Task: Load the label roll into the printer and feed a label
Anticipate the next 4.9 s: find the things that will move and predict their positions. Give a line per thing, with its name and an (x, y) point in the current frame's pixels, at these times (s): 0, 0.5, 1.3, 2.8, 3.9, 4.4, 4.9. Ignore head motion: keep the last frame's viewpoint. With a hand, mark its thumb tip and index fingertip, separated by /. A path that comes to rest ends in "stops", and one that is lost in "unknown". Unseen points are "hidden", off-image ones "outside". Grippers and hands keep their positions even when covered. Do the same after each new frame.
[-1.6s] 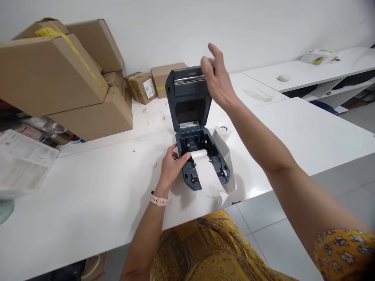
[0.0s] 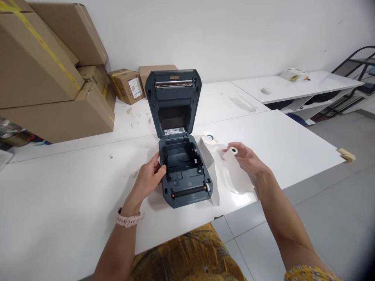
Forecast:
dark grey label printer: (179, 142) (179, 142) (174, 138) (177, 142) (176, 145) (176, 145) (181, 155)
large white label roll: (209, 141) (209, 141) (179, 155) stops
left hand: (166, 164)/(162, 151) (166, 165)/(164, 150) (165, 167)/(167, 155) (165, 166)/(163, 152) (202, 193)/(200, 175) (207, 205)/(201, 179) (206, 242)/(205, 216)
right hand: (233, 157)/(229, 147) (219, 151)/(217, 128) (178, 171)/(172, 149) (175, 217)/(173, 189) (180, 220)/(176, 195) (214, 186)/(201, 175) unknown

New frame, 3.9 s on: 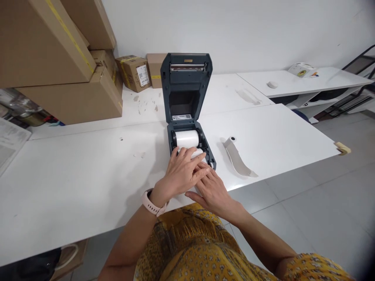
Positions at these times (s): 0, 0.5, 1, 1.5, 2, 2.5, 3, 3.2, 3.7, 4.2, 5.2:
dark grey label printer: (186, 123) (186, 123) (189, 135) (191, 144) (190, 145) (191, 144) (192, 143) (192, 144) (192, 142) (192, 142) (190, 128)
left hand: (206, 169)/(205, 155) (210, 180)/(205, 159) (208, 209)/(208, 189) (178, 157)/(168, 146) (186, 156)/(181, 156) (185, 155)/(179, 147) (198, 189)/(194, 205) (201, 183)/(196, 197) (164, 156)/(169, 168) (167, 151)/(169, 142) (172, 130)/(167, 125)
right hand: (185, 192)/(183, 171) (220, 156)/(209, 147) unknown

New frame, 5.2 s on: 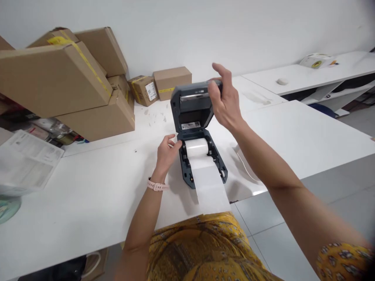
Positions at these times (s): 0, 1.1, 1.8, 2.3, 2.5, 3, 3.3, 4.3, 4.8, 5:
small white paper roll: (242, 146) (242, 146) (242, 146) (239, 146) (255, 133) (217, 144) (195, 150) (197, 153) stops
large white label roll: (196, 148) (194, 149) (223, 130) stops
left hand: (181, 139)/(176, 135) (183, 156)/(175, 135) (183, 155)/(177, 135) (183, 155)/(177, 136) (183, 156)/(177, 136) (183, 156)/(177, 137) (184, 156)/(178, 137) (189, 152)/(178, 136) (209, 176)/(206, 157) (218, 202)/(213, 179)
right hand: (211, 82)/(209, 63) (197, 159)/(183, 140) (224, 131)/(220, 118) (238, 149)/(232, 146) (254, 136)/(238, 131) unknown

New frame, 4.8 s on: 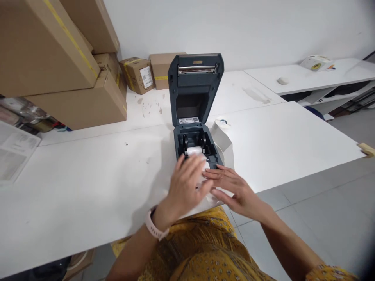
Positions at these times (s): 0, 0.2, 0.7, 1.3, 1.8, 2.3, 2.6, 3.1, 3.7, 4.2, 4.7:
dark grey label printer: (193, 126) (193, 126) (203, 140) (198, 151) (198, 151) (200, 150) (200, 150) (202, 150) (199, 139) (190, 131) (191, 128)
left hand: (207, 177)/(205, 156) (214, 204)/(211, 180) (205, 190)/(212, 190) (205, 195)/(214, 194) (207, 194)/(216, 195) (208, 195)/(216, 196) (197, 208)/(202, 207) (173, 181)/(172, 164) (188, 151)/(173, 135) (186, 151)/(174, 136) (180, 153)/(165, 134)
right hand: (213, 187)/(204, 179) (238, 119)/(235, 102) (241, 92)/(214, 101) (218, 166)/(222, 140) (218, 165)/(221, 141) (218, 164)/(221, 141) (214, 169)/(204, 161) (225, 177)/(219, 155) (223, 122)/(231, 69) (195, 126)/(187, 127) (195, 151)/(183, 149)

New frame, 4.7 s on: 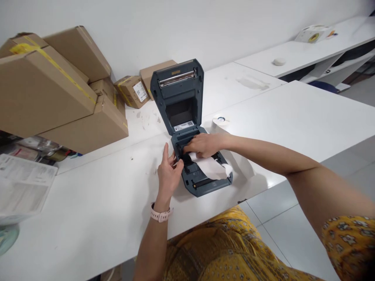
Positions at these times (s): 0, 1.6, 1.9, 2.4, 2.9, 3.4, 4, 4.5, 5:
dark grey label printer: (189, 133) (191, 135) (189, 131) (189, 132) (190, 133) (188, 134) (189, 135) (198, 155) (200, 155)
small white paper roll: (196, 155) hidden hidden (245, 139) stops
large white label roll: (220, 124) (203, 130) (193, 151) stops
left hand: (182, 160)/(165, 144) (184, 160)/(171, 144) (183, 161)/(170, 144) (183, 161)/(172, 145) (183, 158)/(174, 148) (197, 167)/(175, 149) (202, 186)/(176, 165) (193, 195)/(168, 168) (195, 179)/(173, 162)
right hand: (197, 155)/(185, 154) (207, 139)/(198, 125) (194, 162)/(185, 148) (208, 193)/(190, 173) (206, 203)/(193, 177) (209, 210)/(196, 184) (194, 41)/(177, 58) (228, 170)/(212, 162) (224, 170)/(216, 142)

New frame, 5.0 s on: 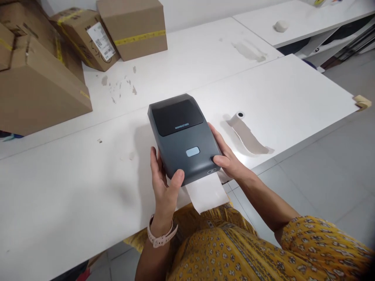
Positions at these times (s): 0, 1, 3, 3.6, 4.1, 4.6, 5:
dark grey label printer: (185, 139) (184, 139) (178, 128) (174, 112) (175, 109) (177, 112) (176, 112)
large white label roll: (177, 132) (177, 132) (177, 132) (177, 132) (176, 134) (224, 92) (208, 107)
left hand: (178, 169)/(152, 148) (208, 191)/(208, 201) (151, 153)/(148, 136) (157, 150)/(155, 141) (162, 144)/(157, 130) stops
right hand: (213, 158)/(205, 123) (211, 154)/(206, 123) (238, 95)/(220, 28) (192, 78)/(197, 41) (179, 144)/(166, 125) (216, 101)/(212, 69) (212, 110)/(207, 94)

